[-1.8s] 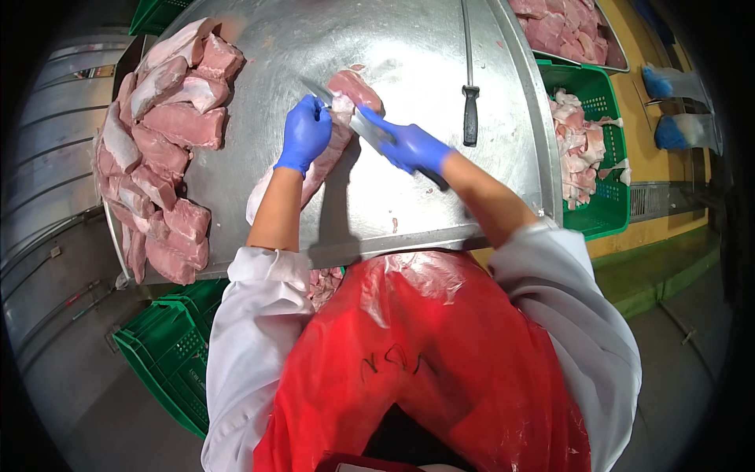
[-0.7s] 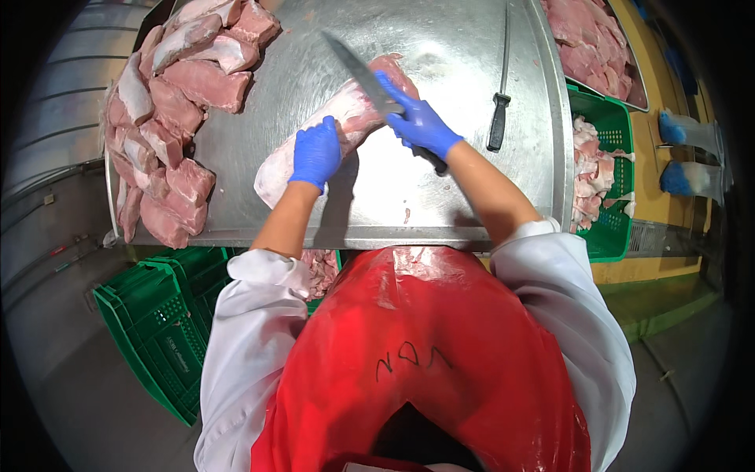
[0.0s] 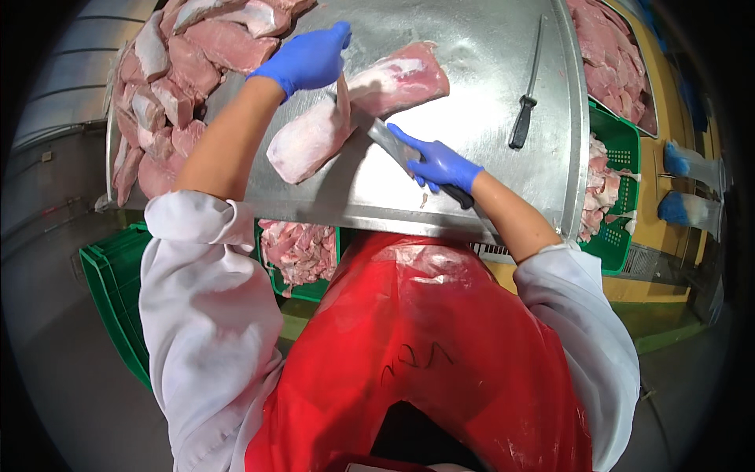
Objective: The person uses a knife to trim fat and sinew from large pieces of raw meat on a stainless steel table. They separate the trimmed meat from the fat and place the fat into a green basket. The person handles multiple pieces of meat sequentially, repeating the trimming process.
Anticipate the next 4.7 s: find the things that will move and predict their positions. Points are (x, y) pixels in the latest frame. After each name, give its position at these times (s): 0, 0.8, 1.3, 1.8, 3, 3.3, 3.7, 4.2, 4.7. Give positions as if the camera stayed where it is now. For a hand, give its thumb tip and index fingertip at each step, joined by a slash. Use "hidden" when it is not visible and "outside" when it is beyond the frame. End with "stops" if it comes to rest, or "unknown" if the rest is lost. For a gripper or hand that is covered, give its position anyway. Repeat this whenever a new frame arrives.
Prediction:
large black-handled knife: (399, 150) (317, 149) (307, 177) (311, 209) (498, 136) (432, 96) (402, 111) (384, 127) (368, 150)
raw pork loin: (352, 106) (347, 108) (322, 116) (344, 114) (357, 113) (363, 104) (368, 112) (355, 111) (348, 112)
long strip of fat: (342, 94) (242, 112) (173, 156) (387, 66) hidden hidden hidden hidden hidden
strip of sinew and meat: hidden hidden hidden hidden hidden hidden hidden (365, 82) (346, 74)
left hand: (334, 55)/(342, 39) (224, 62)/(222, 57) (122, 69)/(117, 74) unknown
right hand: (409, 160)/(387, 122) (325, 158)/(308, 127) (312, 191)/(301, 151) (329, 222)/(294, 181) (492, 162)/(513, 125) (428, 116)/(444, 76) (403, 125)/(406, 85) (381, 133)/(389, 94) (370, 163)/(375, 119)

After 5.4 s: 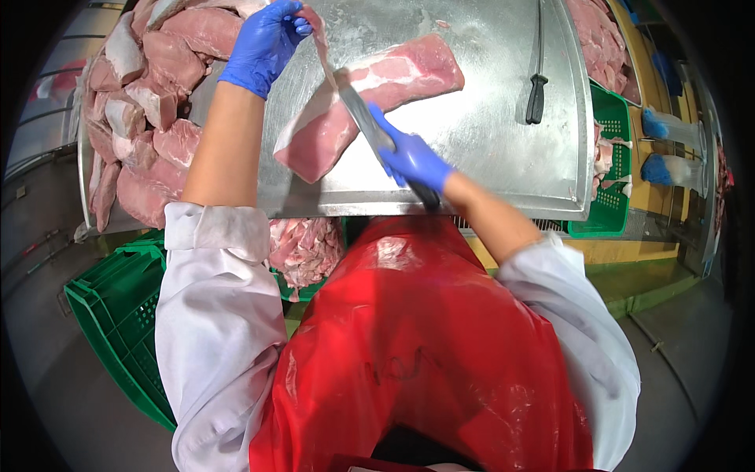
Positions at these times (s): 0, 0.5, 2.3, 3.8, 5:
large black-handled knife: (377, 136) (337, 106) (516, 105) (504, 118) (526, 110)
strip of sinew and meat: (321, 47) (289, 54) outside (490, 118) (408, 136)
left hand: (292, 3)/(295, 6) (239, 13)/(239, 19) unknown
right hand: (381, 148)/(373, 110) (339, 113)/(331, 81) (511, 115)/(520, 95) (517, 146)/(515, 120) (535, 131)/(531, 108)

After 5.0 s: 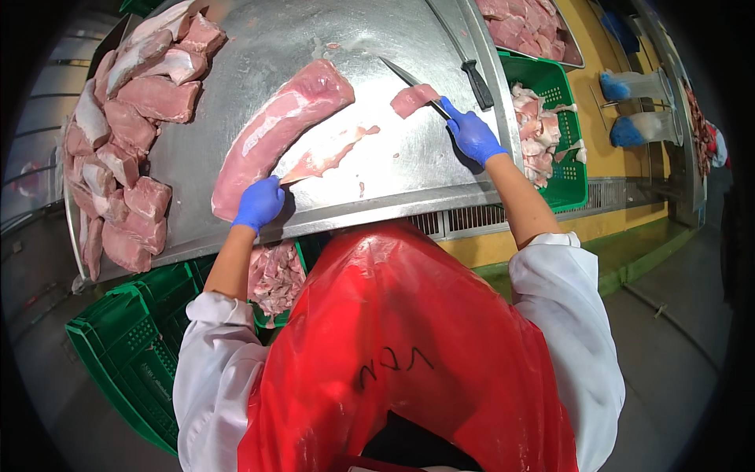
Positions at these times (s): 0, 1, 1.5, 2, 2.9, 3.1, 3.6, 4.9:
large black-handled knife: (436, 104) (542, 209) (336, 125) (319, 60) (310, 89) (301, 103) (312, 150) (233, 211)
raw pork loin: (274, 127) (274, 127) (274, 127) (277, 135) (313, 143) (312, 145) (306, 144) (253, 157)
strip of sinew and meat: (324, 158) (428, 131) hidden hidden hidden hidden hidden hidden
thin pink meat strip: hidden hidden hidden hidden hidden hidden (273, 101) (105, 242)
left hand: (279, 188)/(275, 187) (428, 157)/(438, 139) (231, 258)/(227, 246) (252, 190)/(238, 175) (292, 98)/(290, 105) (289, 100)/(286, 105) (272, 90)/(270, 96) (81, 261)/(77, 254)
right hand: (449, 122)/(442, 101) (547, 215)/(534, 228) (348, 141)/(344, 103) (320, 67)/(311, 40) (312, 95)/(319, 59) (298, 108)/(299, 82) (313, 152)/(307, 122) (250, 215)/(224, 199)

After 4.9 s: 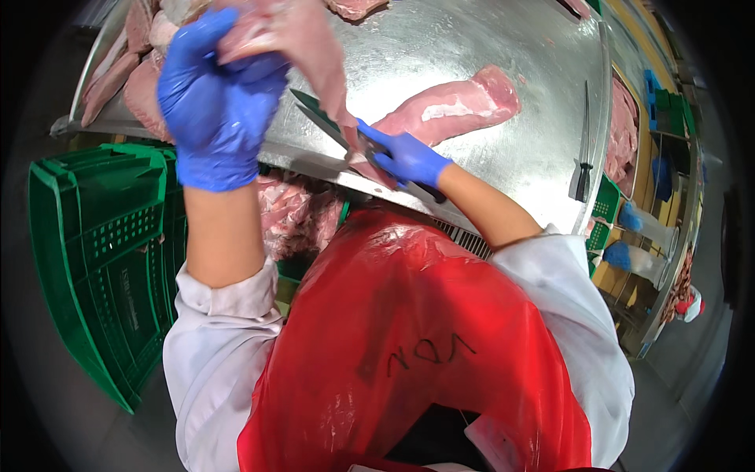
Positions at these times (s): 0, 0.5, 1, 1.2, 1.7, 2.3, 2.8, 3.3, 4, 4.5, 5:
large black-handled knife: (366, 144) (403, 157) (476, 141) (463, 139) (486, 226) (440, 134) (437, 186) (449, 128) (519, 215) (544, 240) (537, 226)
raw pork loin: (434, 114) (435, 115) (435, 115) (435, 115) (435, 115) (435, 113) (445, 114) (432, 115) (522, 125) (551, 117) hidden
raw pork loin: (354, 6) (354, 6) (354, 6) (354, 6) (354, 6) (354, 6) (354, 6) (354, 6) (354, 6) (354, 6) outside
thin pink meat strip: (313, 53) (182, 291) hidden hidden hidden hidden hidden hidden hidden hidden hidden
small sinew scrap: hidden hidden hidden hidden (442, 118) (420, 97) (379, 82) hidden hidden hidden hidden
half of a pork loin: hidden hidden hidden hidden hidden hidden hidden (481, 101) (614, 93) hidden hidden
left hand: (201, 40)/(217, 17) (103, 336)/(97, 314) (210, 207)/(200, 204) (249, 164)/(238, 157) (387, 86)/(371, 72) (419, 93)/(412, 94) (365, 75)/(364, 77) (400, 129)/(380, 99) (607, 69)/(586, 54) (546, 106)/(534, 88) outside
right hand: (384, 162)/(362, 125) (417, 177)/(402, 139) (483, 153)/(480, 118) (470, 159)/(469, 122) (494, 242)/(492, 205) (442, 146)/(452, 112) (447, 195)/(441, 156) (458, 159)/(455, 119) (518, 232)/(531, 200) (536, 258)/(555, 236) (529, 246)/(549, 224)

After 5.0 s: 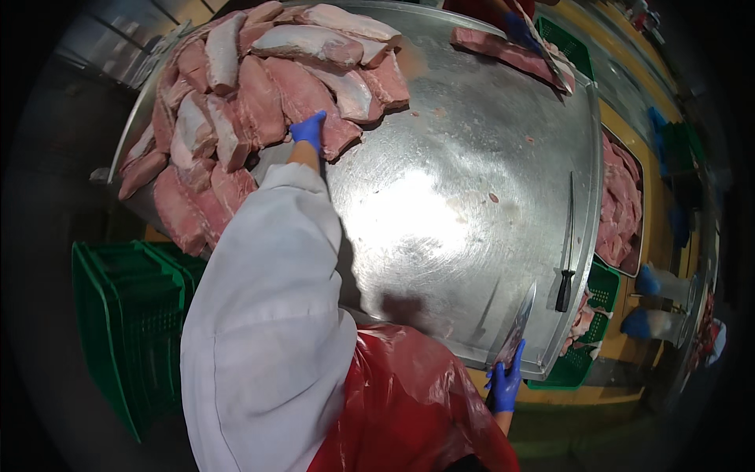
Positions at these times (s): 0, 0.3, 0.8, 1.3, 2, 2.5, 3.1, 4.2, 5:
large black-handled knife: (511, 345) (499, 350) (483, 342) (505, 280) (475, 208) (451, 291) (506, 380) (389, 290) (412, 176)
raw pork loin: (309, 104) (320, 109) (337, 186) (427, 241) (433, 239) (430, 220) (428, 200) (422, 245) (413, 239)
fatty meat strip: hidden hidden hidden hidden hidden hidden (449, 210) (355, 260) hidden
left hand: (319, 110)/(298, 117) (322, 117)/(324, 114) (339, 236)/(339, 209) (448, 211)/(447, 180) (451, 207)/(456, 181) (456, 170)/(454, 146) (441, 192)/(440, 186) (344, 256)/(351, 242) (387, 328)/(387, 337)
right hand: (499, 364)/(524, 342) (483, 367)/(510, 346) (473, 362)/(497, 337) (499, 291)/(523, 266) (475, 217)/(481, 181) (447, 285)/(463, 254) (495, 398)/(522, 372) (394, 295)/(378, 260) (417, 189)/(399, 152)

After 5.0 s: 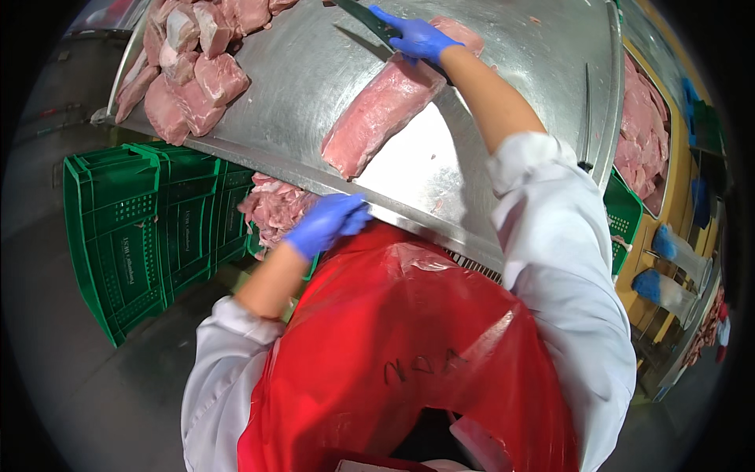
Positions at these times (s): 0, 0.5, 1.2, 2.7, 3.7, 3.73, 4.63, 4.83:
large black-handled knife: (389, 33) (472, 77) (375, 98) (542, 211) (560, 251) (560, 248) (509, 184) (499, 203)
raw pork loin: (395, 100) (425, 106) (427, 133) (428, 136) (440, 148) (439, 147) (451, 145) (450, 143)
left hand: (363, 196)/(364, 209) (364, 99)/(362, 103) (369, 103)/(371, 106) (441, 178)/(473, 151) (480, 188)/(490, 168) (487, 187)/(495, 169) (509, 134)/(504, 129) (504, 121)/(499, 118)
right hand: (396, 45)/(374, 12) (469, 86)/(475, 50) (399, 110)/(365, 89) (531, 249)/(556, 214) (544, 266)/(575, 251) (544, 265)/(575, 248) (501, 204)/(520, 168) (496, 206)/(512, 170)

